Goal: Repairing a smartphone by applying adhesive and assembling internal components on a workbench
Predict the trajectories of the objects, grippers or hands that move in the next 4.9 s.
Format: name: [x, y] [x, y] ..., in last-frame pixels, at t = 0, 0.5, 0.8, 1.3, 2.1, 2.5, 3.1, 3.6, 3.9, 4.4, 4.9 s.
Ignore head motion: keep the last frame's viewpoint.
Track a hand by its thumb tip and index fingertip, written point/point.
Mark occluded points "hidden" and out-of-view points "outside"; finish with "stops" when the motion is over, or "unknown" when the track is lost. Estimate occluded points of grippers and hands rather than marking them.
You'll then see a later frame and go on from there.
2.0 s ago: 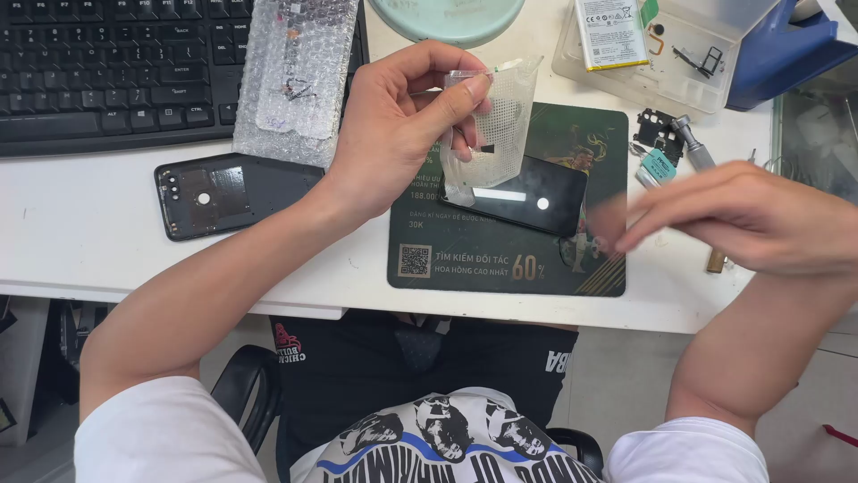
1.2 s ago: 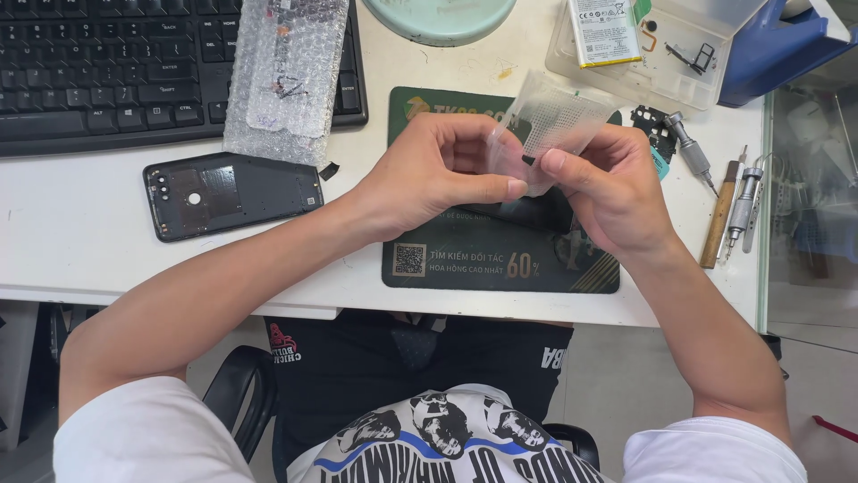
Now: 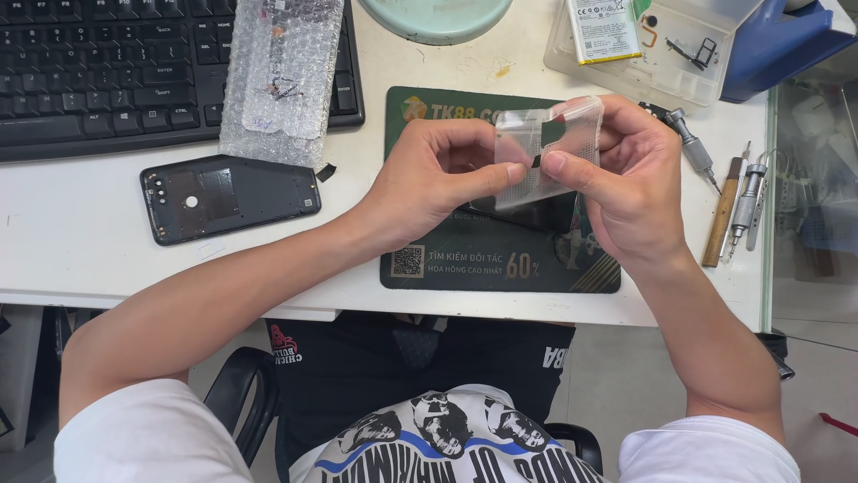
translucent plastic adhesive backing sheet: [547, 153] [552, 159] [543, 167] [536, 179] [531, 173] [536, 168] [537, 168] [521, 146] stops
left hand: [524, 170]/[502, 183] [520, 167]/[505, 180] [527, 181]/[519, 181] [525, 186]/[523, 188] [524, 186]/[518, 191] [519, 189]/[523, 192] [526, 188]/[516, 194] [516, 165]/[517, 169] [516, 168]/[522, 162] [517, 180]/[529, 173] [510, 166]/[518, 168]
right hand: [546, 159]/[561, 115] [541, 160]/[567, 88] [542, 164]/[558, 94] [541, 163]/[524, 121] [531, 166]/[541, 125] [536, 160]/[554, 121] [533, 165]/[561, 124] [538, 153]/[540, 161] [536, 149]/[535, 160] [550, 156]/[537, 176] [535, 156]/[534, 167]

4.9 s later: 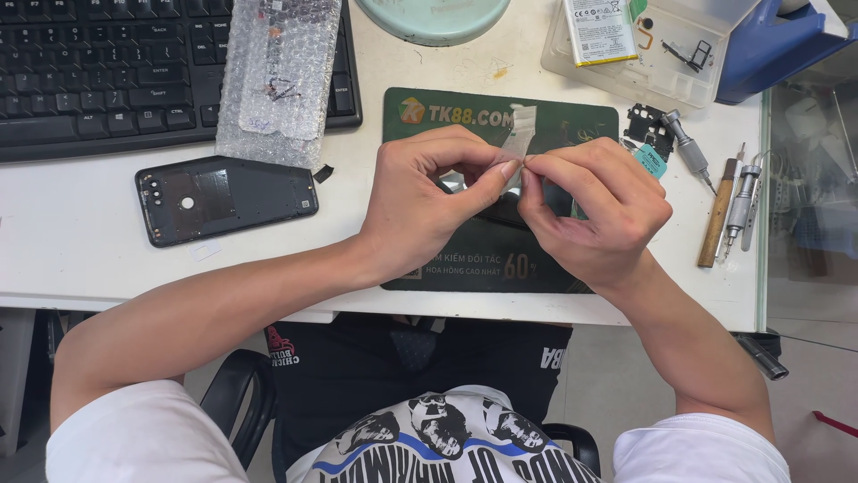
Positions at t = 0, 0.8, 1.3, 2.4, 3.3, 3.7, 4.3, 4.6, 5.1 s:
translucent plastic adhesive backing sheet: [517, 145] [518, 145] [520, 147] [520, 146] [535, 166] [534, 185] [528, 190] [537, 191] [532, 196]
left hand: [510, 167]/[518, 170] [516, 175]/[524, 177] [516, 172]/[522, 173] [516, 174]/[520, 177] [526, 176]/[522, 182] [530, 193]/[534, 187] [529, 194]/[527, 194] [529, 199]/[532, 198] [529, 204]/[511, 213]
right hand: [534, 157]/[533, 168] [539, 158]/[533, 175] [540, 157]/[536, 171] [556, 158]/[547, 177] [545, 162]/[561, 124] [553, 169]/[548, 130] [544, 171]/[543, 129] [555, 173]/[550, 133] [545, 184]/[544, 131]

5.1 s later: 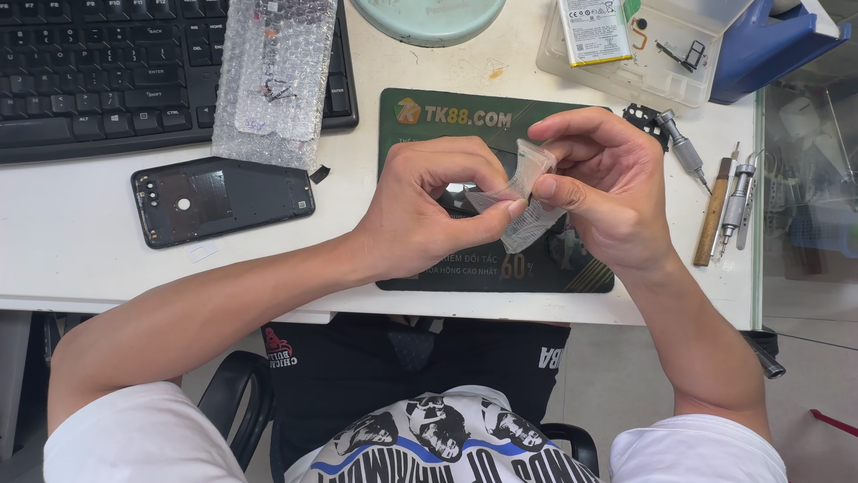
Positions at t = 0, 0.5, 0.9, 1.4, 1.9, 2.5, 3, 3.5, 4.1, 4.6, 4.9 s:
translucent plastic adhesive backing sheet: [526, 196] [525, 189] [519, 160] [506, 148] [509, 147] [504, 143] [514, 154] [514, 148] [522, 154] [531, 189] [523, 183]
left hand: [523, 204]/[505, 212] [515, 183]/[522, 177] [504, 170]/[507, 170] [508, 175]/[507, 169] [506, 174]/[509, 170] [513, 181]/[514, 180] [512, 187]/[515, 185] [511, 180]/[513, 182] [516, 185]/[520, 184] [511, 170]/[513, 175] [519, 176]/[505, 173]
right hand: [538, 184]/[538, 131] [545, 170]/[541, 123] [571, 163]/[584, 166] [528, 159]/[528, 162] [530, 163]/[527, 167] [531, 158]/[527, 173] [538, 165]/[537, 175] [530, 162]/[531, 165] [538, 168]/[537, 176] [550, 153]/[538, 108] [566, 146]/[535, 106]

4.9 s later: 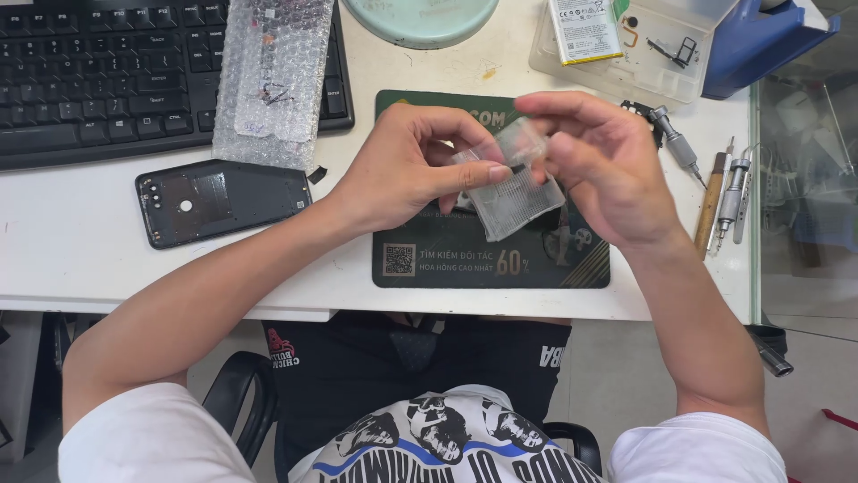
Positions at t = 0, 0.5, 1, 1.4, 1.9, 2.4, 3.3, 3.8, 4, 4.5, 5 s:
translucent plastic adhesive backing sheet: [511, 180] [484, 146] hidden hidden hidden hidden hidden hidden hidden hidden hidden
opened smartphone with black screen: [491, 193] [491, 193] [494, 183] [495, 173] [513, 128] [485, 169] [494, 185] [490, 179] [488, 170] stops
left hand: [506, 173]/[493, 170] [469, 125]/[465, 109] [388, 55]/[369, 5] [475, 218]/[493, 110] [473, 123]/[468, 58] [483, 142]/[492, 109] [493, 159]/[508, 128] [493, 153]/[501, 120] [489, 147]/[496, 113] [491, 145]/[497, 112] [494, 149]/[503, 113]
right hand: [551, 143]/[522, 105] [548, 117]/[549, 90] [511, 245]/[504, 140] [505, 219]/[500, 132] [569, 144]/[491, 145] [520, 171]/[479, 163] [529, 137]/[535, 137] [540, 148]/[525, 133] [545, 153]/[517, 126] [543, 162]/[509, 123] [556, 143]/[513, 126]

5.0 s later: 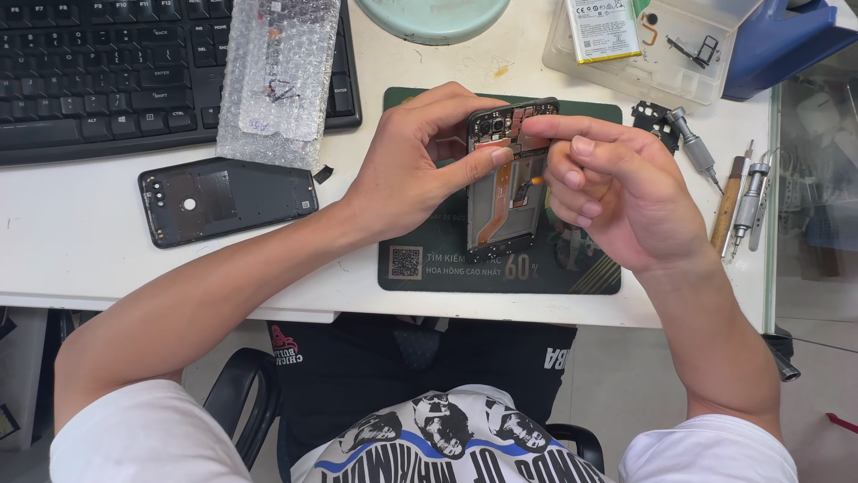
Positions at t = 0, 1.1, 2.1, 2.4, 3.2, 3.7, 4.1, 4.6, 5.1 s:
opened smartphone with black screen: [509, 180] [513, 185] [516, 198] [516, 198] [517, 196] [512, 180] [500, 169] [495, 173] [502, 168]
tiny black phone component: hidden hidden [542, 170] [539, 162] [539, 166] [567, 175] [724, 22] [602, 23] [602, 33]
left hand: [508, 153]/[518, 115] [510, 159]/[516, 120] [521, 186]/[534, 138] [520, 183]/[531, 135] [517, 181]/[530, 139] [506, 153]/[515, 117] [493, 141]/[497, 105] [491, 144]/[497, 108] [495, 143]/[501, 102]
right hand: [574, 148]/[527, 128] [526, 145]/[533, 134] [556, 148]/[553, 162] [528, 158]/[547, 147] [540, 156]/[544, 158] [556, 174]/[566, 168] [725, 20]/[732, 32] [646, 21]/[650, 53] [619, 50]/[646, 63]

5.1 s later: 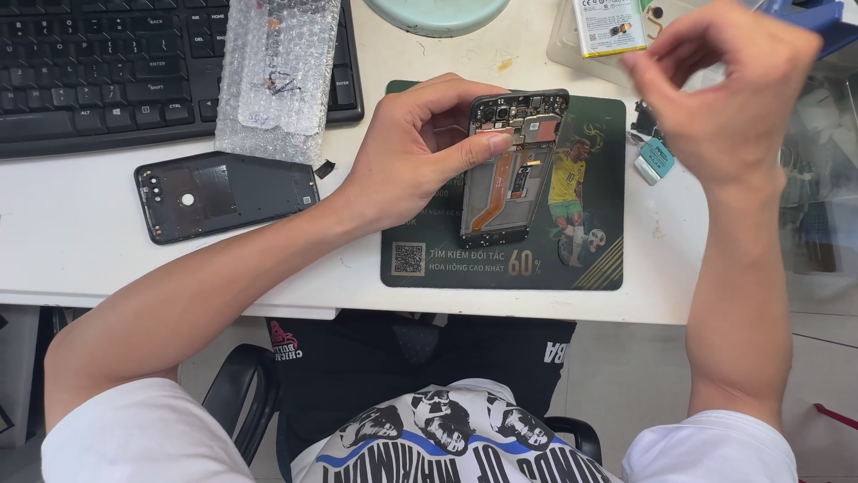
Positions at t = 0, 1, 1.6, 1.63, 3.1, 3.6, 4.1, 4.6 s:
opened smartphone with black screen: [511, 166] [518, 172] [520, 182] [520, 182] [481, 201] stops
left hand: [505, 141]/[511, 100] [489, 126]/[517, 119] [489, 131]/[520, 120] [489, 130]/[518, 123] [504, 244]/[520, 175] [500, 246]/[527, 159] stops
right hand: [628, 46]/[656, 60] [553, 177]/[526, 149] [554, 194]/[527, 155] [553, 195]/[527, 155] [536, 230]/[525, 226] [543, 224]/[548, 237] [538, 234]/[540, 225] [538, 235]/[537, 232]

